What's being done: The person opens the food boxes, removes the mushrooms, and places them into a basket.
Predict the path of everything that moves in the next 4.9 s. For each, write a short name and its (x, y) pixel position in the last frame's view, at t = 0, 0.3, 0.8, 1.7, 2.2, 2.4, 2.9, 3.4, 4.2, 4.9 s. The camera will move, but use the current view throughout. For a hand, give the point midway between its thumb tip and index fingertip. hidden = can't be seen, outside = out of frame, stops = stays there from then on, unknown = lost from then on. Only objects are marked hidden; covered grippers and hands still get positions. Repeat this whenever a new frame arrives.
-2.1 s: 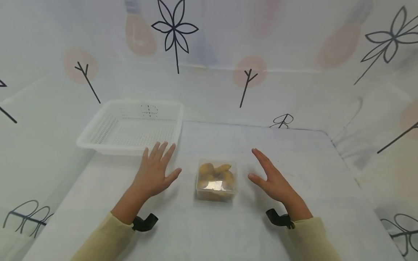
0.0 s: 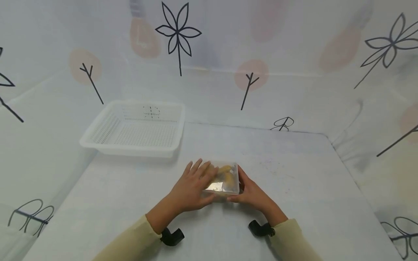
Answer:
left hand: (223, 183) (226, 186) (226, 185) (227, 186) (229, 187) (229, 188) (229, 186) (229, 184) (229, 170) (222, 145)

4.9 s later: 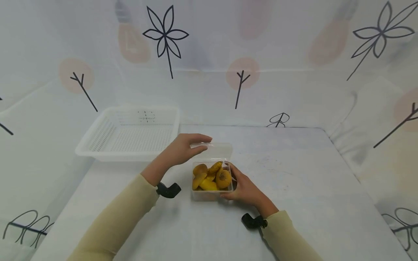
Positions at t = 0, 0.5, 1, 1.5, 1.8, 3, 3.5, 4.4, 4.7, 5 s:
left hand: (215, 145) (205, 134) (204, 131) (205, 130) (204, 131) (199, 136) (203, 149) (205, 172) (206, 177) (206, 180)

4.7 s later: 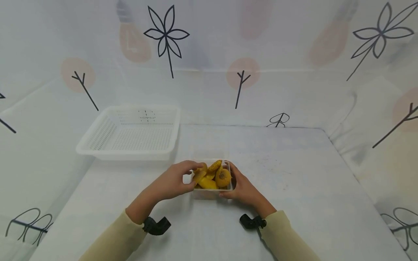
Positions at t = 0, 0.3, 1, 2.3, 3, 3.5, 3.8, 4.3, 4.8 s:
yellow mushroom with long stem: (204, 181) (204, 181) (203, 180) (180, 150) (163, 137) (154, 134) (150, 134) (144, 133) (140, 136)
left hand: (206, 176) (206, 179) (206, 179) (179, 148) (162, 135) (153, 133) (149, 132) (145, 132) (144, 133)

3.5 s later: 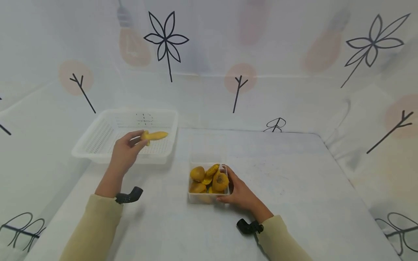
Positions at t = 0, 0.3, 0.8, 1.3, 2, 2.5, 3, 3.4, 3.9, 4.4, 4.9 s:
yellow mushroom with long stem: (154, 136) (150, 136) (144, 135) (140, 137) (148, 133) stops
left hand: (151, 135) (147, 135) (143, 134) (142, 136) (142, 137) (146, 136) (154, 137) (164, 140) (180, 148) (192, 157) (201, 163)

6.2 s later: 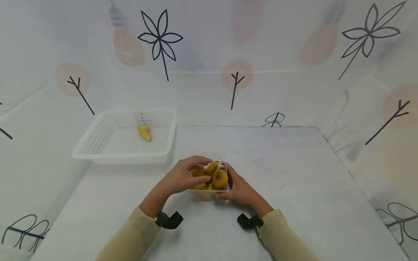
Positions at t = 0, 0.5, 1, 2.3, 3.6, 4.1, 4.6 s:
yellow mushroom with brown-spotted cap: (219, 178) (219, 178) (219, 178) (219, 178) (212, 174) (203, 165) (192, 155)
left hand: (217, 171) (223, 175) (229, 178) (230, 180) (217, 173) (205, 164) (193, 155)

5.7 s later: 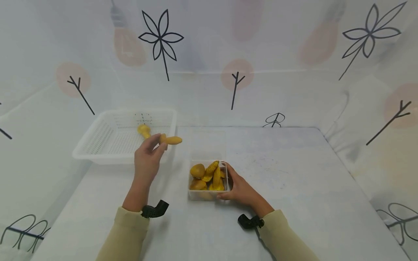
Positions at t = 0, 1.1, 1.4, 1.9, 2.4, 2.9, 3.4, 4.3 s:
yellow mushroom with brown-spotted cap: (170, 140) (155, 137) (154, 137) (156, 140) (159, 142) (160, 149) stops
left hand: (169, 139) (155, 136) (158, 136) (161, 137) (163, 137) (160, 139) (163, 139) (177, 145)

